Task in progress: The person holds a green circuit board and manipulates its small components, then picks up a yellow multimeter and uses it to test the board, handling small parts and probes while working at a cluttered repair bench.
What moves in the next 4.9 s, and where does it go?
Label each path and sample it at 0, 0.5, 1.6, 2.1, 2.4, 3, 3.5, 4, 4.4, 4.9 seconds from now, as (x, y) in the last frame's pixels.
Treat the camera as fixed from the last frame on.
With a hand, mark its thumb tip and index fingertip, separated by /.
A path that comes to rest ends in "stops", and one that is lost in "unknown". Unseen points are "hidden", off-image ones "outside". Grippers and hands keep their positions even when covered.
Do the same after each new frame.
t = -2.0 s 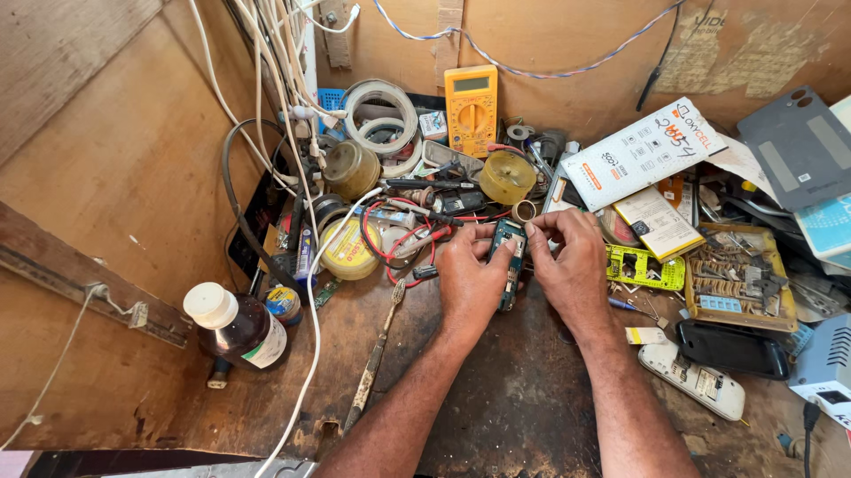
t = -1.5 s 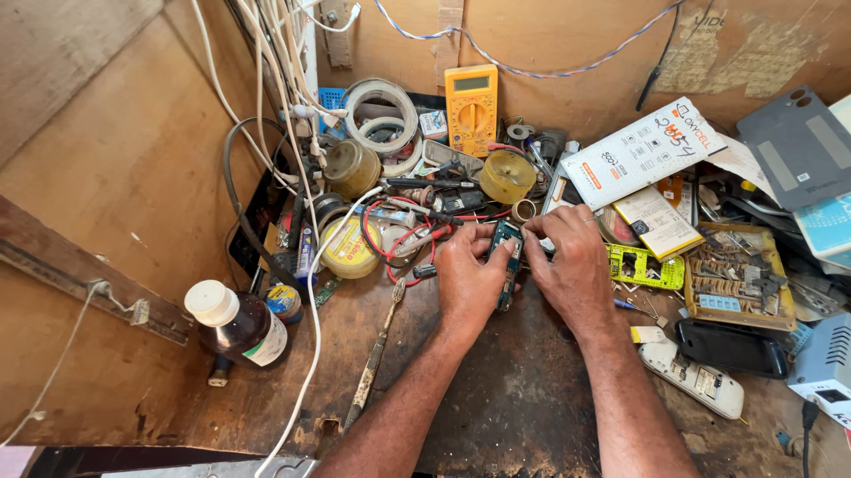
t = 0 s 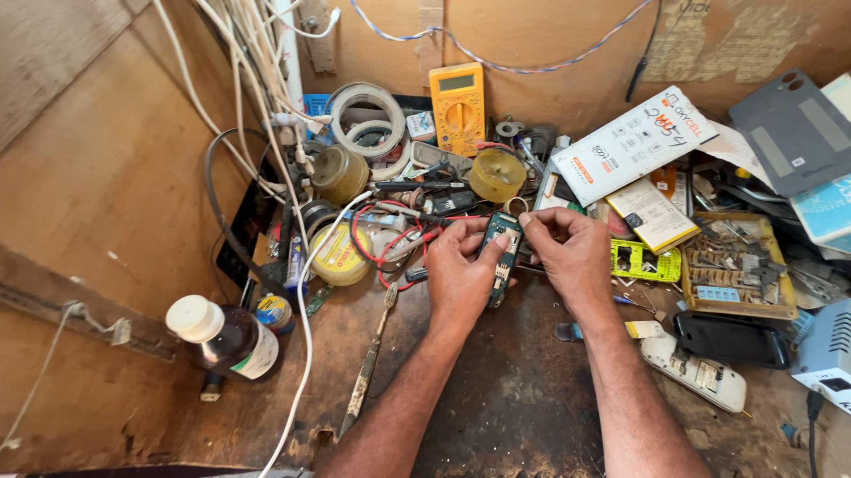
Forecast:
green phone circuit board: (500, 256) (495, 247) (499, 241) stops
left hand: (504, 235)/(497, 226) (500, 227)/(495, 216) (502, 218)/(498, 207) stops
right hand: (524, 218)/(523, 224) (520, 210)/(521, 211) (530, 206)/(525, 203) (530, 211)/(527, 197) (532, 209)/(530, 197) (530, 209)/(527, 199) (531, 208)/(527, 201) (531, 210)/(526, 204) (532, 209)/(527, 205) (537, 202)/(529, 210)

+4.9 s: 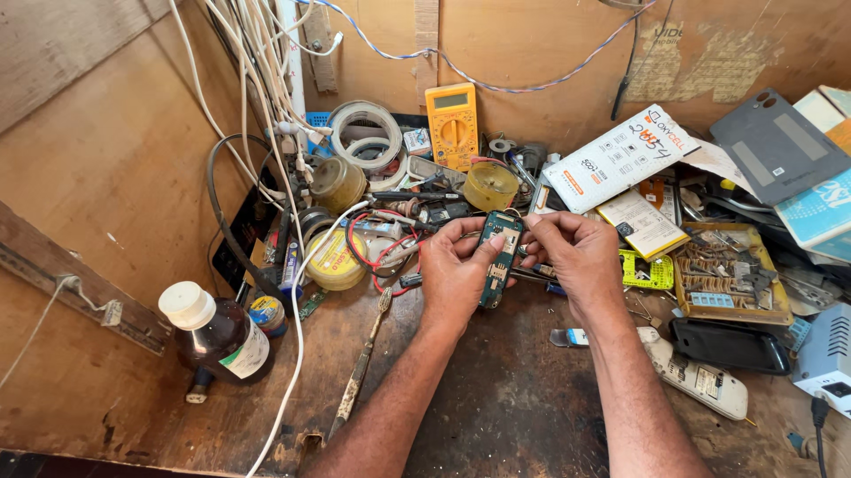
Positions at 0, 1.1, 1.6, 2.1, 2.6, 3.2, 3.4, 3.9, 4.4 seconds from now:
green phone circuit board: (497, 258) (495, 260) (496, 262) (507, 262) (484, 200) (487, 199) (490, 199) stops
left hand: (500, 236)/(496, 224) (502, 239)/(497, 226) (503, 240)/(499, 227) (512, 240)/(505, 223) (477, 216)/(467, 195) (482, 225)/(457, 194) (484, 226)/(462, 194) (488, 230)/(472, 194) (496, 241)/(492, 199)

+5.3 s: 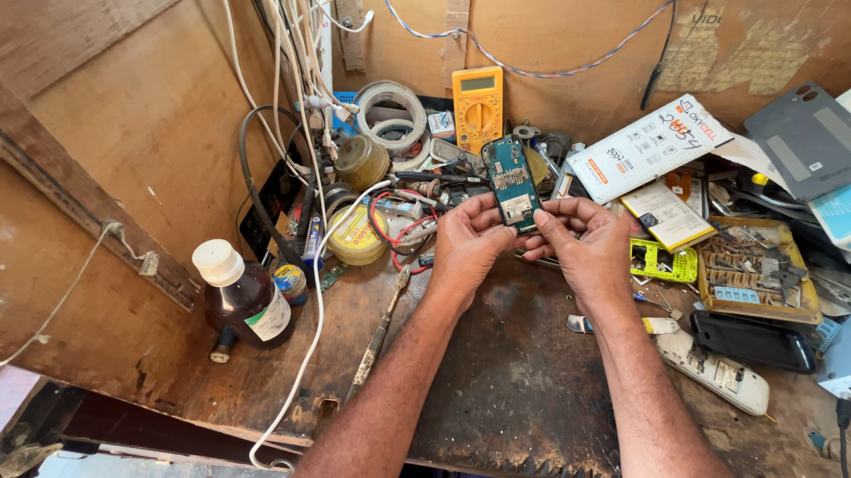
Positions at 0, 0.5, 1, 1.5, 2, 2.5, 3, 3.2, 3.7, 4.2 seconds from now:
green phone circuit board: (512, 185) (511, 186) (513, 188) (512, 188) (510, 191) (512, 190) (503, 197) (506, 196) (509, 194) (548, 203)
left hand: (513, 231)/(515, 196) (514, 235)/(519, 201) (509, 237)/(520, 202) (509, 232)/(518, 203) (509, 238)/(519, 206) (515, 237)/(521, 205) (502, 210)/(509, 206) (502, 210)/(509, 201) (505, 211)/(510, 196) (516, 215)/(524, 205)
right hand: (540, 214)/(538, 208) (539, 214)/(536, 209) (539, 214)/(536, 211) (540, 215)/(535, 211) (537, 217)/(534, 214) (541, 216)/(536, 213) (536, 222)/(532, 219) (537, 223)/(534, 218) (538, 222)/(536, 217) (558, 211)/(551, 218)

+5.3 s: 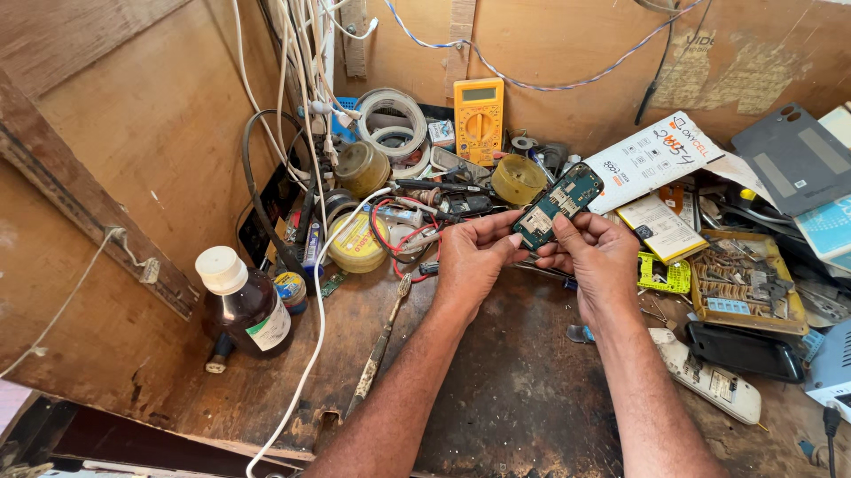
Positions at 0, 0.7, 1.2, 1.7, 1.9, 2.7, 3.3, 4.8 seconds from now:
green phone circuit board: (557, 207) (555, 208) (516, 220) (487, 217) (498, 230) (505, 244) stops
left hand: (518, 236)/(523, 213) (518, 235)/(521, 216) (518, 230)/(519, 227) (496, 228)/(491, 210) (504, 241)/(494, 207) (509, 242)/(495, 221) stops
right hand: (560, 218)/(555, 226) (560, 217)/(554, 227) (542, 222)/(535, 229) (635, 208)/(620, 217) (642, 228)/(643, 228) (654, 285)/(683, 267) (642, 293)/(643, 255) (621, 282)/(626, 247)

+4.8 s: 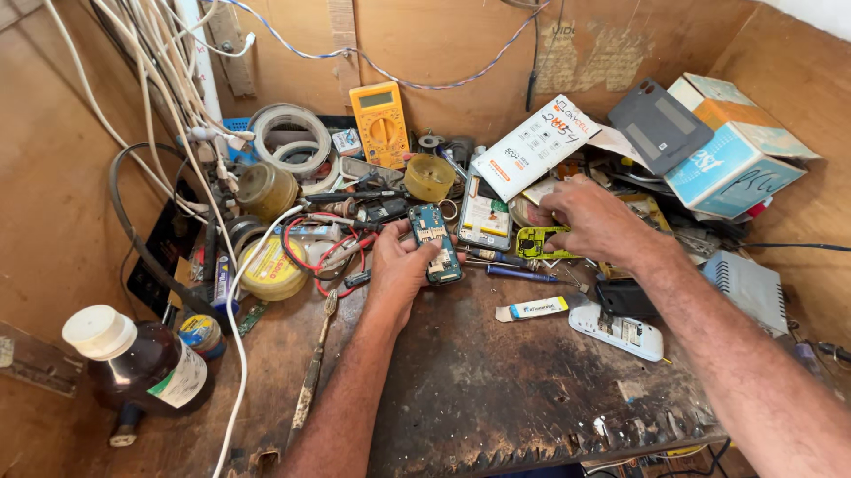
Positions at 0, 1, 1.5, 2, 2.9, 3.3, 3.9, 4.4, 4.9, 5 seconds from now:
green phone circuit board: (433, 244) (438, 242) (444, 238) (446, 239) (452, 238) (451, 241) (453, 250) (461, 261) stops
yellow-green phone housing: (551, 243) (513, 229) (479, 232) (450, 235) (409, 248) (413, 249) (427, 252) (446, 253) (438, 256) (438, 256)
left hand: (436, 243)/(419, 220) (442, 235)/(431, 215) (428, 210)/(440, 216) (390, 203)/(431, 212) (392, 202)/(438, 209) (396, 200)/(437, 213) (438, 217)/(445, 216) (459, 229)/(456, 215) stops
right hand: (545, 257)/(543, 224) (531, 212)/(516, 208) (523, 203)/(493, 203) (485, 225)/(475, 201) (445, 250)/(455, 214) (442, 255)/(456, 216) (466, 223)/(470, 205) (473, 218)/(469, 211) (462, 230)/(463, 219) (461, 230)/(466, 220)

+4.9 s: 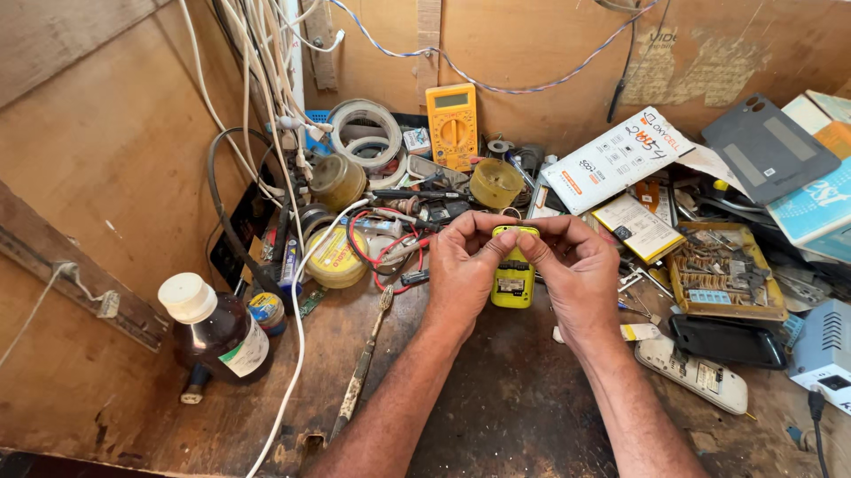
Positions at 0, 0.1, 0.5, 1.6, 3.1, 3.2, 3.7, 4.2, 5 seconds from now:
yellow-green phone housing: (513, 267) (514, 266) (513, 254) (500, 247) (517, 264) (514, 265) (520, 251) (513, 260) (510, 250)
left hand: (514, 232)/(513, 224) (516, 235)/(514, 225) (518, 238)/(517, 224) (495, 240)/(503, 226) (489, 259)/(506, 238) (486, 262)/(503, 243) (486, 241)/(492, 223) (492, 251)/(500, 233) (501, 245)/(500, 226)
right hand: (522, 240)/(524, 229) (521, 239)/(527, 230) (527, 242)/(535, 228) (513, 243)/(518, 237) (509, 264)/(515, 248) (516, 263)/(520, 254) (533, 249)/(542, 241) (515, 257)/(528, 245) (525, 251)/(533, 240)

